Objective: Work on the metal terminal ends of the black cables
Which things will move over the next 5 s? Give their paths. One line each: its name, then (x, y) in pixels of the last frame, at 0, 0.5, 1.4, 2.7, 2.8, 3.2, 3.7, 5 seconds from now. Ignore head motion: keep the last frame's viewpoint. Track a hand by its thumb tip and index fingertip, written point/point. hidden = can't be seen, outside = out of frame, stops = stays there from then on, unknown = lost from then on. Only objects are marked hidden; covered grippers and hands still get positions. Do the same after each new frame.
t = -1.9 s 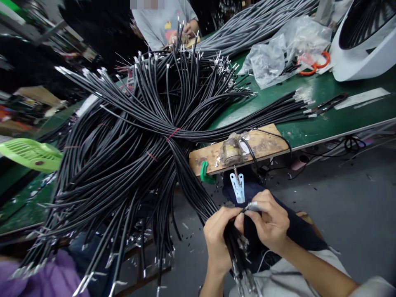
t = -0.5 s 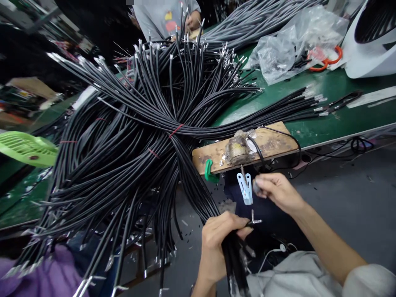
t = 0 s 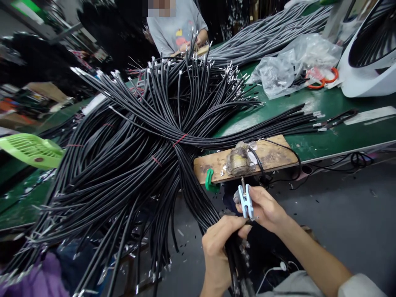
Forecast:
left hand: (248, 225)/(252, 226) (247, 236)/(251, 238) (247, 236)/(257, 234) (251, 236)/(258, 230) (251, 233)/(256, 231) (249, 235)/(251, 235) (253, 233)/(256, 235) (249, 232)/(249, 243)
right hand: (247, 188)/(237, 201) (264, 210)/(262, 217) (245, 185)/(239, 203) (260, 229)/(262, 236) (261, 227)/(262, 239) (257, 223)/(251, 231) (260, 208)/(259, 216) (252, 191)/(251, 204)

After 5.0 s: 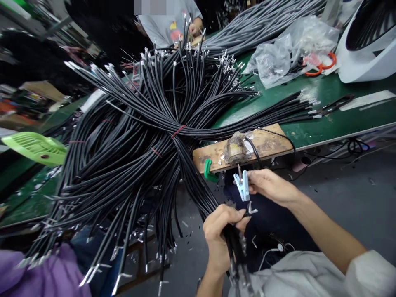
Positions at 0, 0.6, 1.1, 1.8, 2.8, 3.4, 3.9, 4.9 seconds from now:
left hand: (246, 214)/(245, 223) (244, 211)/(247, 212) (253, 220)/(254, 221) (246, 217)/(249, 215) (248, 220)/(248, 231) (254, 227)/(253, 227) (243, 213)/(242, 216) (247, 221)/(250, 227)
right hand: (248, 177)/(248, 189) (249, 172)/(239, 186) (259, 226)/(254, 222) (253, 203)/(252, 213) (251, 210)/(263, 206) (256, 221)/(257, 209) (240, 174)/(237, 189) (260, 234)/(248, 229)

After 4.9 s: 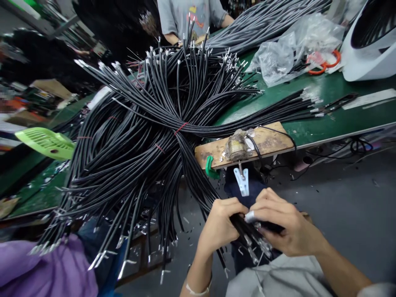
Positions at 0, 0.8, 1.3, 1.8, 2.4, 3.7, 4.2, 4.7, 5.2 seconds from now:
left hand: (247, 216)/(250, 221) (247, 218)/(247, 215) (244, 213)/(247, 218) (249, 213)/(249, 223) (251, 205)/(250, 211) (244, 207)/(248, 217) (250, 209)/(251, 212) (250, 206)/(250, 211) (246, 205)/(248, 217)
right hand: (259, 228)/(248, 222) (249, 207)/(252, 219) (249, 202)/(249, 210) (250, 192)/(254, 191) (256, 203)/(260, 191) (263, 189)/(267, 179) (258, 189)/(260, 183) (257, 199)/(258, 191) (251, 204)/(249, 200)

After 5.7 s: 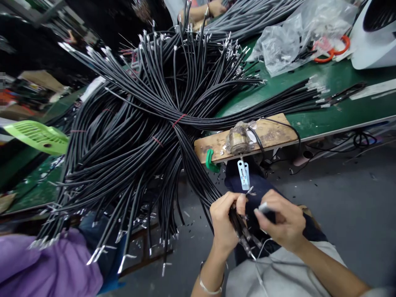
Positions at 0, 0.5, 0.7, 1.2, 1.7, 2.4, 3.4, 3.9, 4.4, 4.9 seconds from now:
left hand: (241, 197)/(246, 206) (244, 198)/(248, 204) (243, 196)/(246, 205) (241, 196)/(245, 205) (246, 196)/(247, 204) (247, 207)/(248, 218) (247, 195)/(246, 200) (251, 213)/(250, 209) (244, 215)/(247, 213) (246, 207)/(249, 204)
right hand: (257, 203)/(259, 207) (256, 190)/(250, 189) (251, 194)/(246, 201) (257, 197)/(251, 200) (254, 190)/(253, 182) (251, 207)/(253, 219) (247, 160)/(238, 173) (263, 179)/(259, 184) (251, 210)/(250, 206) (253, 195)/(254, 198)

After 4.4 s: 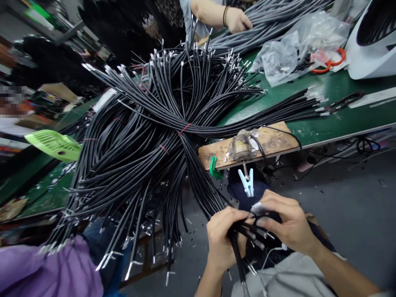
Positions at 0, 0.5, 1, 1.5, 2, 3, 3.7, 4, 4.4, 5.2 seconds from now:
left hand: (248, 222)/(251, 221) (250, 215)/(253, 212) (251, 210)/(254, 211) (250, 210)/(253, 211) (246, 207)/(248, 217) (257, 213)/(253, 219) (250, 204)/(251, 208) (254, 212)/(255, 214) (253, 218)/(260, 215) (250, 208)/(254, 216)
right hand: (255, 218)/(254, 213) (257, 203)/(258, 205) (253, 200)/(254, 202) (255, 198)/(252, 201) (249, 200)/(252, 203) (253, 178)/(254, 189) (255, 168)/(243, 181) (271, 214)/(266, 206) (261, 212)/(261, 216) (257, 205)/(255, 198)

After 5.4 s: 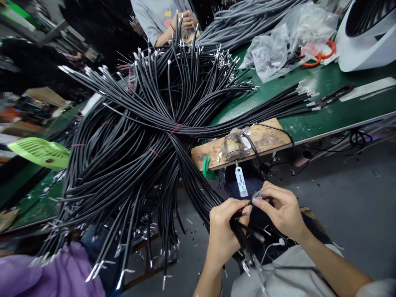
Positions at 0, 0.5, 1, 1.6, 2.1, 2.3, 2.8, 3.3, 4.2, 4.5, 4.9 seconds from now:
left hand: (247, 210)/(253, 208) (248, 206)/(252, 208) (250, 205)/(257, 201) (247, 209)/(249, 215) (241, 203)/(245, 208) (241, 202)/(245, 215) (239, 201)/(243, 212) (244, 202)/(247, 208) (247, 217)/(245, 221) (245, 211)/(242, 217) (241, 205)/(239, 207)
right hand: (254, 200)/(256, 205) (260, 196)/(258, 204) (258, 191)/(261, 202) (253, 194)/(260, 205) (246, 195)/(244, 198) (253, 191)/(247, 190) (250, 202)/(253, 203) (254, 192)/(252, 188) (245, 207)/(253, 221) (240, 169)/(242, 184) (245, 165)/(230, 181)

